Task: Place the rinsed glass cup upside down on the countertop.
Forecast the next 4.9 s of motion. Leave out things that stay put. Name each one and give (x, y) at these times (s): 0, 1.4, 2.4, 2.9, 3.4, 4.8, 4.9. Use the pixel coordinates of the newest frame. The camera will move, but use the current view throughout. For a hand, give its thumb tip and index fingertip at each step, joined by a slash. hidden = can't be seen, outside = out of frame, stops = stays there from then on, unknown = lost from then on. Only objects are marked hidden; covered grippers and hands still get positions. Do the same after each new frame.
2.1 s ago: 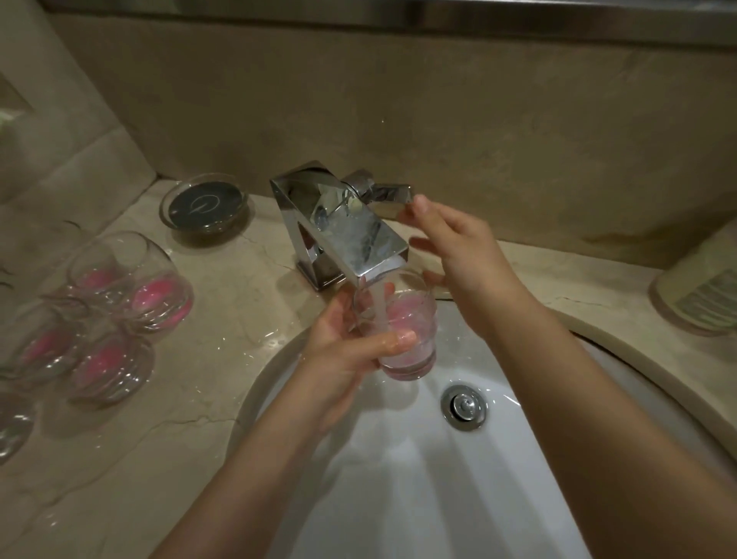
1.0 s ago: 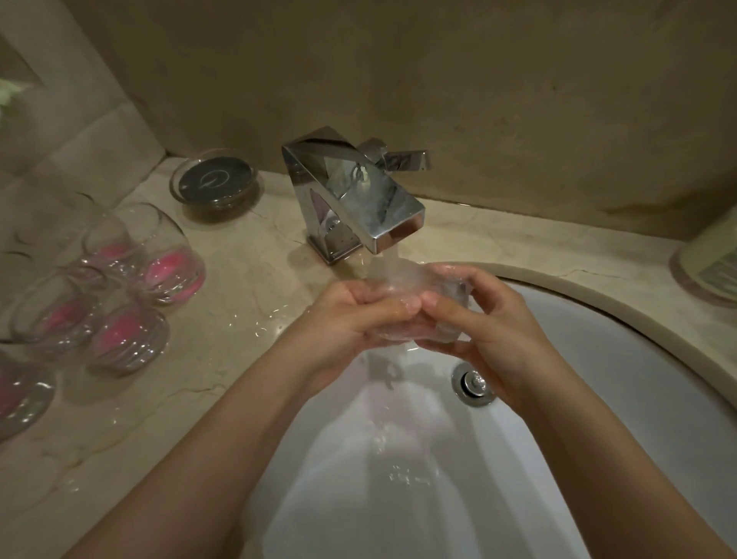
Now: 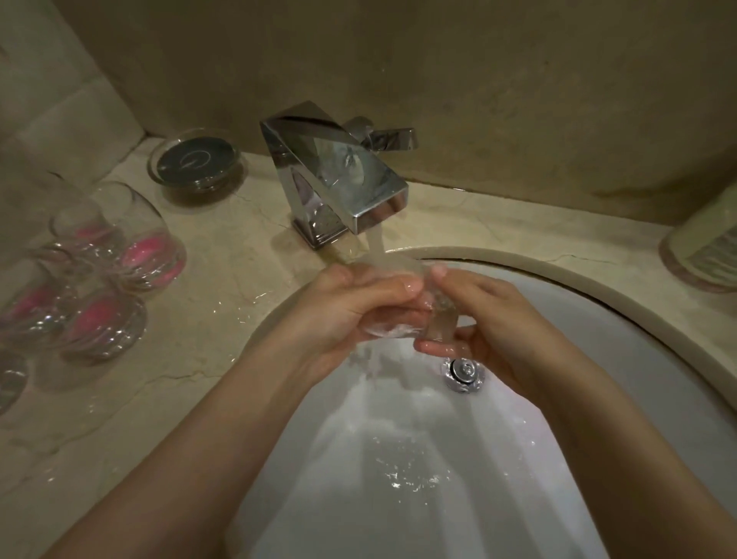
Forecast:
small clear glass cup: (405, 302) (401, 298) (407, 303) (404, 310) (387, 306) stops
left hand: (420, 291)/(432, 295) (412, 281)/(416, 280) (420, 290)/(430, 289) (415, 284)/(427, 286) (372, 269)/(344, 235) (387, 277)/(394, 234) (379, 278)/(381, 237)
right hand: (427, 274)/(407, 284) (413, 287)/(405, 269) (427, 306)/(412, 269) (407, 291)/(390, 247) (411, 277)/(394, 242) (400, 275)/(395, 230) (405, 269)/(397, 228)

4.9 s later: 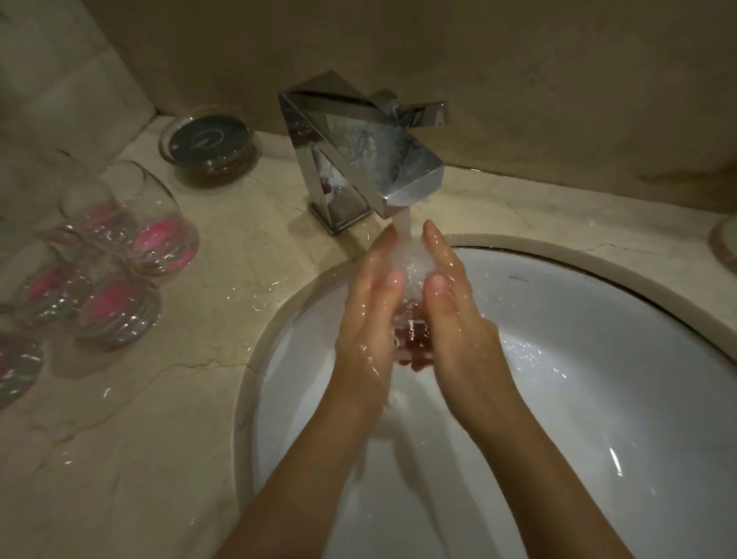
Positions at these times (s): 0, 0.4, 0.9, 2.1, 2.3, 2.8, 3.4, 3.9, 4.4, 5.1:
small clear glass cup: (411, 297) (416, 297) (419, 291) (409, 298) (412, 294) (410, 290) (391, 297) (388, 347) (511, 534) hidden
left hand: (405, 267)/(408, 222) (406, 261)/(419, 218) (401, 258)/(406, 209) (429, 273)/(388, 222) (420, 276)/(414, 265) (446, 299)/(397, 236) (443, 322)/(392, 242) (442, 340)/(374, 285) (539, 413)/(527, 457) unknown
right hand: (436, 258)/(428, 212) (439, 268)/(436, 211) (460, 257)/(455, 199) (442, 256)/(438, 212) (445, 255)/(436, 216) (456, 247)/(450, 206) (457, 73)/(461, 79) (480, 193)/(478, 186) (529, 404)/(487, 462) unknown

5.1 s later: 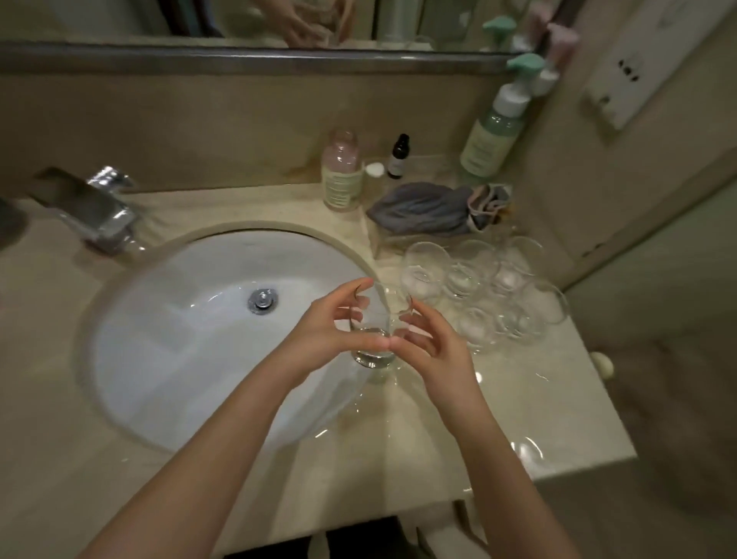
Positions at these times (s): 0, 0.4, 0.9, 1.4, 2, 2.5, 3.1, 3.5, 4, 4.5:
small clear glass cup: (379, 330) (434, 327) (441, 322) (441, 317) (438, 314) (425, 312) hidden hidden hidden hidden
small clear glass cup: outside outside outside outside outside outside outside outside outside (50, 322)
left hand: (392, 348)/(376, 284) (435, 358)/(431, 294) (439, 357)/(432, 291) (431, 344)/(423, 293) (422, 341)/(418, 289) (302, 349)/(299, 308) outside outside outside (22, 337)/outside
right hand: (386, 340)/(404, 298) (434, 353)/(457, 311) (435, 352)/(464, 317) (432, 344)/(457, 305) (440, 336)/(457, 298) (362, 346)/(369, 315) (71, 352)/(74, 325) outside outside (29, 337)/(24, 290)

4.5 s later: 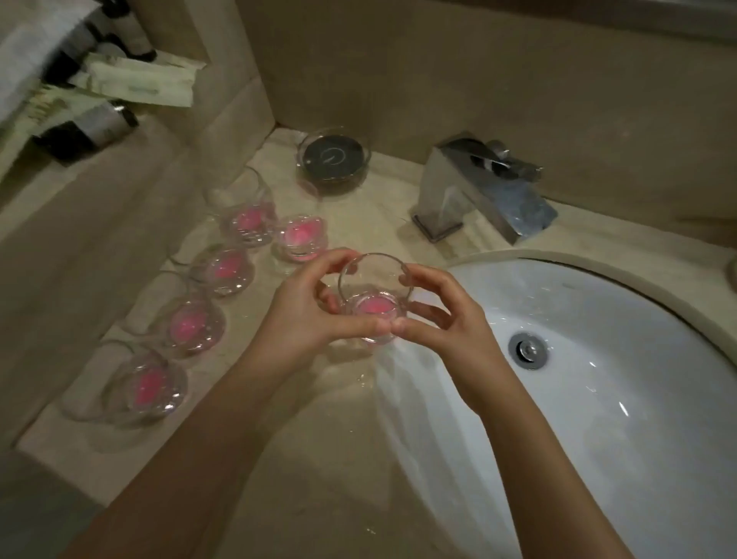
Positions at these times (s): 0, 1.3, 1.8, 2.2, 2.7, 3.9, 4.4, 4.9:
small clear glass cup: (375, 299) (485, 286) (497, 280) (493, 280) (507, 286) (507, 279) (502, 284) (499, 288)
left hand: (397, 333)/(370, 256) (527, 300)/(502, 242) (537, 296)/(516, 236) (529, 293)/(507, 240) (540, 303)/(541, 282) (534, 297)/(540, 281) (530, 292)/(540, 286) (527, 285)/(540, 286)
right hand: (385, 325)/(400, 269) (518, 159)/(502, 158) (531, 148)/(505, 153) (547, 250)/(503, 260) (547, 269)/(524, 266) (546, 269)/(522, 258) (540, 268)/(514, 276) (530, 273)/(518, 276)

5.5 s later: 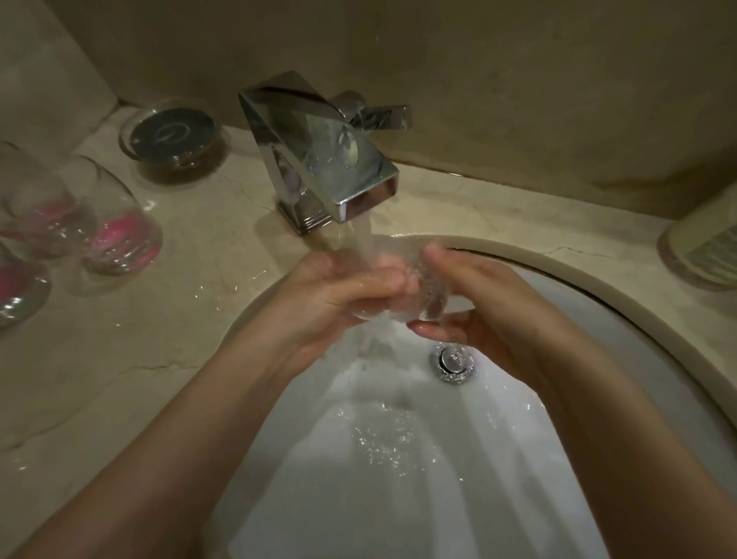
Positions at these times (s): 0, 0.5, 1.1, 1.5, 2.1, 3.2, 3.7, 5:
small clear glass cup: (397, 280) (399, 291) (392, 289) (391, 294) (364, 296) (366, 297) (365, 295) (370, 301)
left hand: (406, 282)/(425, 271) (408, 279)/(422, 277) (395, 279)/(403, 284) (397, 274)/(395, 268) (381, 258)/(342, 209) (345, 271)/(346, 223) (373, 262)/(368, 221) (375, 267)/(377, 228)
right hand: (414, 255)/(398, 265) (413, 266)/(397, 273) (403, 287)/(399, 258) (395, 294)/(396, 261) (382, 269)/(377, 213) (386, 267)/(379, 218) (383, 262)/(381, 207) (388, 263)/(387, 212)

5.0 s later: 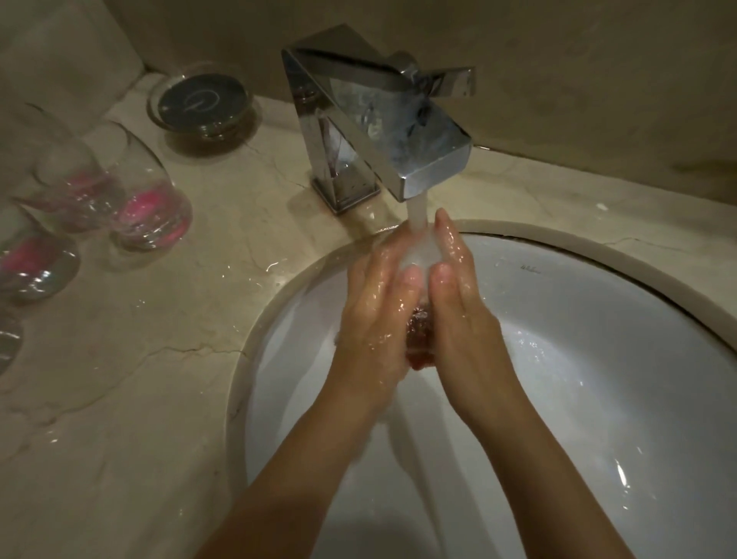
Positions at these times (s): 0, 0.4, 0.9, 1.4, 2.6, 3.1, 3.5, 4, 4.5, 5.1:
small clear glass cup: (419, 290) (419, 288) (415, 287) (415, 291) (406, 309) (418, 316) (423, 380) (451, 452) outside hidden
left hand: (427, 253)/(431, 210) (422, 256)/(426, 207) (407, 250)/(407, 204) (421, 274)/(406, 212) (438, 316)/(388, 236) (438, 322)/(389, 244) (450, 332)/(425, 349) (506, 497)/(431, 379) unknown
right hand: (443, 249)/(445, 192) (442, 249)/(441, 187) (454, 245)/(447, 196) (442, 266)/(444, 203) (491, 42)/(467, 70) (484, 100)/(476, 88) (430, 278)/(429, 324) (486, 414)/(482, 377) unknown

